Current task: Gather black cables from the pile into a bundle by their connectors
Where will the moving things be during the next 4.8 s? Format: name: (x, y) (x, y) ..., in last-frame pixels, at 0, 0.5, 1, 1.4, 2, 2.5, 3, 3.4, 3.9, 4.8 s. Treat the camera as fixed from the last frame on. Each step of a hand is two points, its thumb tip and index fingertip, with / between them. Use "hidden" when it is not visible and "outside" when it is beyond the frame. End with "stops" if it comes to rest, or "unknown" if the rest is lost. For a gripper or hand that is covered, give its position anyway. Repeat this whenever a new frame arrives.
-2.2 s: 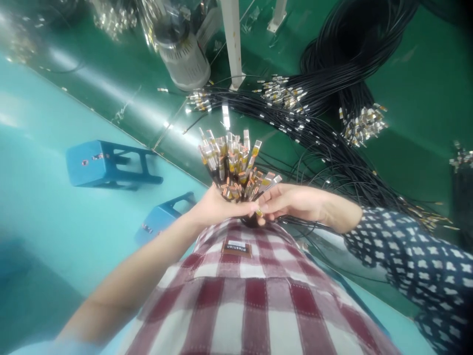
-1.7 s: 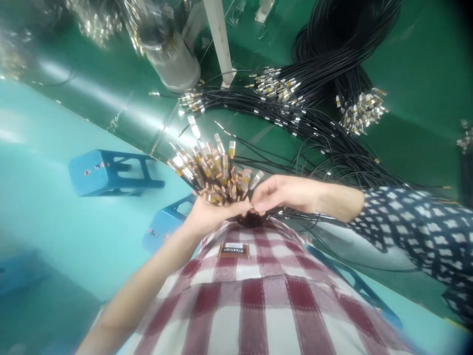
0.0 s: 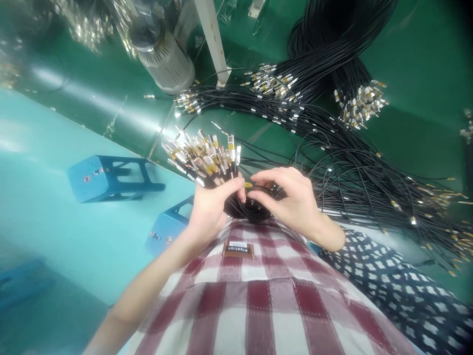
bundle of black cables with metal connectors: (217, 176) (223, 178) (219, 178) (218, 178) (217, 176) (212, 181) (207, 183) (199, 186) (194, 190) (192, 206)
black cable with connector: (255, 187) (253, 187) (251, 189) (251, 186) (247, 183) (253, 190) (247, 192) (234, 188) hidden hidden
left hand: (246, 182)/(240, 192) (252, 185)/(244, 196) (248, 186)/(241, 198) (246, 184)/(242, 194) (245, 184)/(241, 195) (240, 184)/(238, 184) (234, 184)/(229, 192) (221, 183)/(217, 186) (213, 186)/(210, 188) (212, 202)/(210, 206)
right hand: (251, 193)/(253, 185) (252, 186)/(253, 191) (253, 191)/(249, 192) (259, 195)/(250, 200) (249, 188)/(248, 188) (256, 193)/(254, 195) (290, 186)/(279, 183) (273, 188)/(264, 184) (271, 174)/(262, 175) (267, 192)/(266, 193)

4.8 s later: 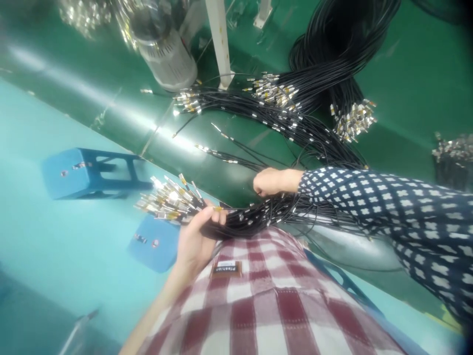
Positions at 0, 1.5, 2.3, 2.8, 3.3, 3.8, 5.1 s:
bundle of black cables with metal connectors: (192, 210) (190, 204) (189, 203) (188, 201) (190, 202) (188, 202) (207, 202)
black cable with connector: (248, 169) (259, 175) (253, 186) (231, 176) (220, 161) (217, 162) (248, 202)
left hand: (213, 206)/(211, 210) (200, 190)/(202, 184) (205, 191)/(206, 188) (206, 191)/(208, 190) (208, 192)/(210, 194) (208, 194)/(210, 196) (236, 200)/(234, 215)
right hand: (264, 197)/(263, 198) (262, 183)/(265, 178) (257, 190)/(259, 191) (231, 178)/(235, 181) (221, 169)/(221, 172) (219, 170)/(218, 171) (244, 204)/(254, 207)

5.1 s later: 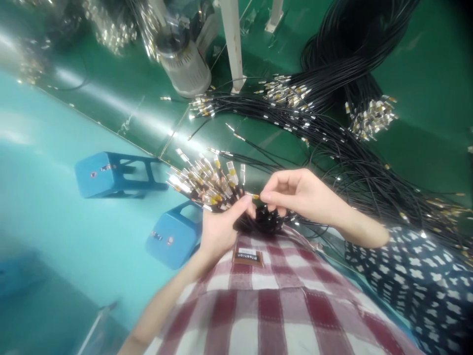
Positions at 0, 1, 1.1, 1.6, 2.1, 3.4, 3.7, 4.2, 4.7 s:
bundle of black cables with metal connectors: (223, 197) (221, 197) (222, 197) (224, 197) (212, 190) (206, 190) (209, 189) stops
black cable with connector: (262, 198) (257, 194) (258, 195) (256, 199) (247, 178) hidden hidden hidden hidden
pair of black cables with connectors: (255, 166) (255, 166) (255, 166) (255, 166) (255, 166) (238, 160) (257, 182) (259, 188) (256, 188)
left hand: (250, 196)/(248, 210) (249, 194)/(248, 210) (249, 194)/(247, 211) (253, 198)/(247, 210) (232, 186)/(234, 184) (222, 185)/(223, 188) (223, 184)/(225, 191) (230, 184)/(230, 194) (231, 182)/(231, 192)
right hand: (259, 199)/(268, 203) (259, 194)/(259, 200) (257, 196)/(261, 206) (255, 199)/(261, 211) (249, 184)/(250, 197) (249, 170)/(249, 173) (274, 191)/(275, 194) (276, 201)/(276, 193) (271, 202)/(271, 202)

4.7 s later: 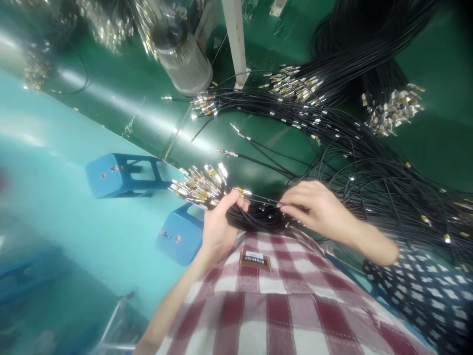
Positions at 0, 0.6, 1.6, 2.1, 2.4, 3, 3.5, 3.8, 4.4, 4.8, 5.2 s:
bundle of black cables with metal connectors: (216, 197) (217, 197) (219, 196) (219, 195) (222, 193) (222, 189) (225, 182) (225, 180) (229, 176) (230, 177) (226, 179)
pair of black cables with connectors: (266, 201) (260, 200) (263, 184) (265, 187) (260, 189) (272, 175) (266, 175) (264, 174) (261, 179) (260, 181) (267, 181)
left hand: (238, 190)/(238, 201) (238, 190)/(242, 197) (243, 193)/(243, 201) (242, 192)/(242, 196) (246, 190)/(247, 190) (242, 185)/(245, 184) (248, 180)/(246, 177) (248, 177)/(250, 175) (254, 180)/(251, 183) (255, 182)/(250, 192) (252, 178)/(249, 189)
right hand: (280, 209)/(280, 208) (261, 205)/(262, 211) (258, 176)/(263, 189) (263, 180)/(261, 190) (262, 185)/(263, 194) (275, 170)/(271, 179) (266, 170)/(267, 178) (263, 173)/(264, 178) (262, 180)/(261, 185) (262, 186)/(259, 186) (268, 184)/(264, 187)

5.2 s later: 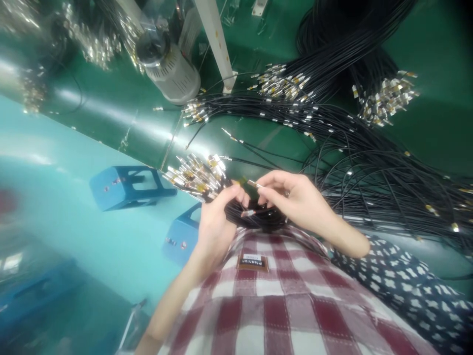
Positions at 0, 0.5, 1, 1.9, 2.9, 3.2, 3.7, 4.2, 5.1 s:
bundle of black cables with metal connectors: (214, 189) (214, 187) (216, 188) (231, 184) (241, 176) (241, 179) (244, 180) stops
pair of black cables with connectors: (257, 186) (268, 173) (243, 186) (263, 182) (271, 175) (269, 174) (273, 175) stops
left hand: (240, 186)/(239, 198) (240, 186)/(238, 194) (243, 188)/(241, 199) (260, 188)/(257, 186) (268, 184)/(264, 183) (269, 185)/(266, 187) (275, 189)/(268, 190) stops
right hand: (258, 190)/(255, 193) (267, 171)/(267, 181) (241, 182)/(246, 189) (270, 184)/(287, 183) (279, 172)/(278, 177) (280, 169)/(286, 170) (277, 170)/(290, 172) (282, 175)/(282, 185) (275, 173)/(278, 184)

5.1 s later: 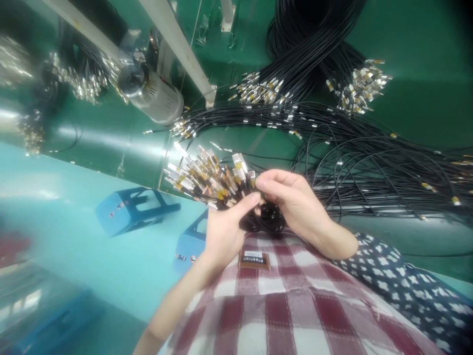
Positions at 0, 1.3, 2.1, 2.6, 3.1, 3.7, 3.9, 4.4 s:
pair of black cables with connectors: (254, 183) (252, 184) (252, 176) (252, 178) (246, 178) (272, 178) (270, 188) (259, 196)
left hand: (260, 194)/(254, 197) (255, 191)/(252, 197) (255, 194)/(251, 191) (257, 196)/(249, 198) (259, 196)/(251, 197) (246, 192)/(243, 187) (250, 189)/(248, 182) (259, 196)/(252, 202)
right hand: (255, 181)/(260, 190) (263, 175)/(259, 176) (258, 168)/(255, 170) (248, 179)/(254, 182) (247, 176)/(252, 188) (265, 183)/(267, 192) (265, 193)/(265, 200) (257, 201)/(266, 214)

